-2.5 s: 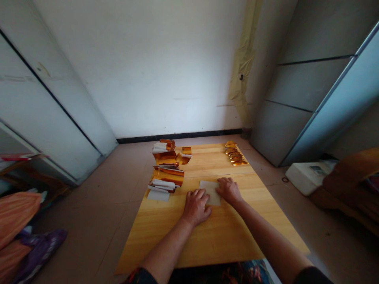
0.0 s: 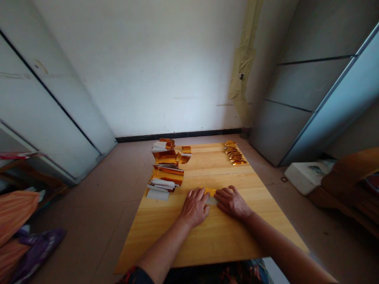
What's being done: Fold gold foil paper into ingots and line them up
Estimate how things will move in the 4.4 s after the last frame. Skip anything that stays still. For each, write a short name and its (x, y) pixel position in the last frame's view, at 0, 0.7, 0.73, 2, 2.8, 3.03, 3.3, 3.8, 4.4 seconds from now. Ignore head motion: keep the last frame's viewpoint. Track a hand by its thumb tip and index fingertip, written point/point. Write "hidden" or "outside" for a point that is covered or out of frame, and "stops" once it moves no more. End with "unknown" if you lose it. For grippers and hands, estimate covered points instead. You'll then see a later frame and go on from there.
left hand: (207, 207)/(211, 193) (210, 206)/(210, 194) (210, 206)/(210, 195) (209, 201)/(210, 195) (207, 204)/(210, 200) (208, 205)/(212, 200) (209, 204)/(212, 201) (208, 205)/(212, 200) (206, 209)/(210, 206)
right hand: (218, 202)/(214, 198) (216, 203)/(215, 202) (216, 202)/(215, 202) (217, 200)/(215, 199) (215, 197)/(215, 196) (215, 197)/(215, 196) (219, 196)/(215, 195) (217, 193)/(212, 192) (216, 199)/(211, 198)

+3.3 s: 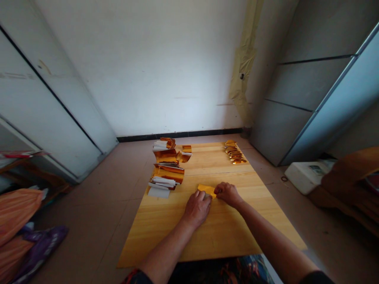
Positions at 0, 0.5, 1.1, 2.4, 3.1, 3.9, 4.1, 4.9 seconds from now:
left hand: (209, 202)/(212, 199) (208, 203)/(212, 198) (206, 207)/(210, 204) (205, 203)/(211, 201) (204, 200)/(205, 201) (204, 199)/(205, 201) (203, 201)/(206, 202) (201, 198)/(205, 199)
right hand: (219, 195)/(215, 194) (217, 192)/(212, 191) (216, 197)/(211, 197) (213, 196)/(209, 198) (209, 201)/(209, 199) (209, 204)/(207, 202) (210, 206)/(207, 203) (207, 199)/(206, 199)

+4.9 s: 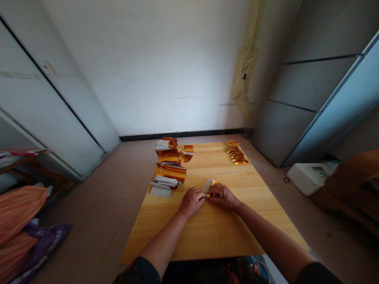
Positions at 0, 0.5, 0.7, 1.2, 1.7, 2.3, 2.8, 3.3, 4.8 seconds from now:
left hand: (203, 197)/(207, 199) (203, 198)/(206, 201) (202, 199)/(206, 201) (200, 202)/(205, 204) (199, 204)/(209, 197) (202, 202)/(208, 201) (205, 201)/(207, 203) (204, 201)/(207, 202) (203, 195)/(203, 196)
right hand: (209, 199)/(208, 198) (210, 197)/(211, 200) (210, 197)/(211, 200) (213, 192)/(212, 195) (212, 192)/(212, 195) (212, 192)/(212, 194) (215, 192)/(212, 192) (215, 193)/(212, 192) (212, 198)/(213, 201)

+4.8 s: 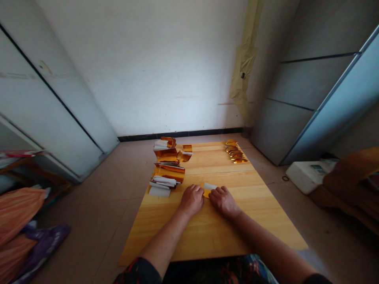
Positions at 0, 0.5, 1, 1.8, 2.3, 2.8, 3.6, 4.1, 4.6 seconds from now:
right hand: (211, 198)/(212, 200) (212, 197)/(212, 197) (214, 190)/(215, 193) (211, 190)/(214, 191) (217, 190)/(214, 189) (211, 191)/(207, 193) (211, 187)/(210, 187) (216, 189)/(213, 189) (211, 206)/(210, 208)

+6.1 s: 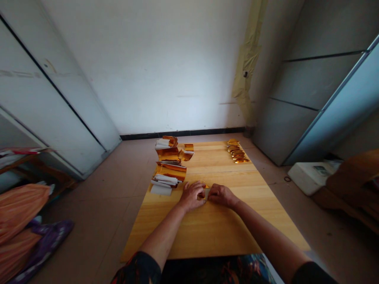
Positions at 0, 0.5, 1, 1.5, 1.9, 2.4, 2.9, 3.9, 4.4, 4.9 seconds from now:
left hand: (204, 201)/(205, 198) (204, 199)/(206, 196) (206, 199)/(205, 197) (205, 198)/(206, 195) (206, 198)/(206, 196) (202, 200)/(207, 193) (207, 195)/(208, 188) (201, 190)/(202, 188) (202, 194)/(203, 188) (201, 188)/(200, 189)
right hand: (211, 198)/(209, 200) (208, 194)/(210, 195) (212, 194)/(212, 192) (215, 193)/(214, 191) (216, 191)/(212, 189) (210, 196)/(211, 198) (210, 191)/(208, 193) (206, 191)/(209, 192) (205, 192)/(209, 191) (207, 189)/(209, 190)

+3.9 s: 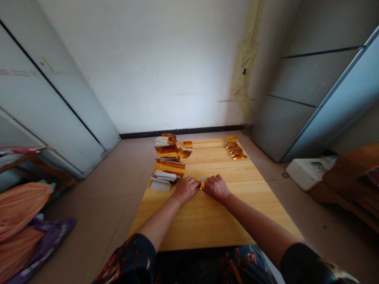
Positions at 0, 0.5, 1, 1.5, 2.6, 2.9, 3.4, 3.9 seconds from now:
right hand: (204, 187)/(207, 188) (204, 188)/(207, 187) (206, 185)/(207, 186) (208, 184)/(209, 186) (210, 181)/(210, 181) (210, 181)/(210, 182) (209, 181)/(210, 182) (212, 179)/(213, 180)

